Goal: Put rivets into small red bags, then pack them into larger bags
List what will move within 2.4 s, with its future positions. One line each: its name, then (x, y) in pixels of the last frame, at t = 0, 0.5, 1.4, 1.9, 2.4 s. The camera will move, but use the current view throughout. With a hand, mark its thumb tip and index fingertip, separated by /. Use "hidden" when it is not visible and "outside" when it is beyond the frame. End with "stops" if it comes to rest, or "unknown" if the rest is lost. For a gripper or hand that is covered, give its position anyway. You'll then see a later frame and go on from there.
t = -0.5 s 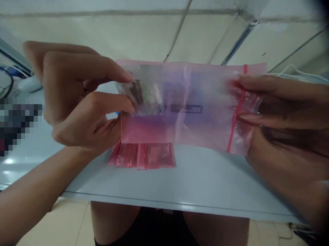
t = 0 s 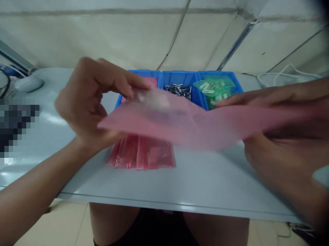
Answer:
pink zip bag with rivets: (198, 123) (181, 102) (135, 84) (142, 87) (144, 90)
pink zip bag with rivets: (156, 154) (156, 154) (156, 154) (163, 149) (167, 147)
left hand: (151, 108)/(137, 93) (172, 131)/(171, 111) (137, 92)/(107, 38) (139, 101)/(141, 90) (141, 107)/(144, 93)
right hand: (235, 108)/(241, 116) (203, 127)/(197, 117) (175, 172)/(155, 159) (185, 164)/(162, 154) (190, 152)/(166, 146)

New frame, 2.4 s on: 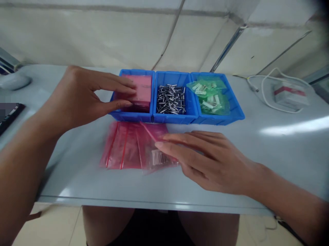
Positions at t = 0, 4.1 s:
pink zip bag with rivets: (158, 147) (180, 107)
left hand: (134, 107)/(138, 93) (156, 121)/(155, 118)
right hand: (182, 152)/(159, 146) (193, 129)/(178, 126)

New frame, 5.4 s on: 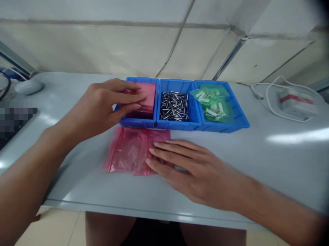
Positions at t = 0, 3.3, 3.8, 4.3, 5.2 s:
pink zip bag with rivets: (152, 150) (194, 113) (194, 95) (182, 104) (143, 93)
right hand: (165, 174)/(147, 164) (250, 166)/(265, 143) (237, 110)/(244, 112) (205, 129)/(188, 126) (153, 208)/(128, 182)

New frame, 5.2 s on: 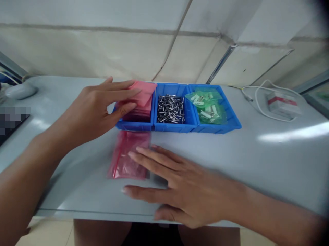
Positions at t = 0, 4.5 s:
pink zip bag with rivets: (130, 155) (195, 106)
left hand: (133, 105)/(142, 89) (146, 107)/(136, 107)
right hand: (152, 210)/(126, 186) (198, 140)/(187, 133)

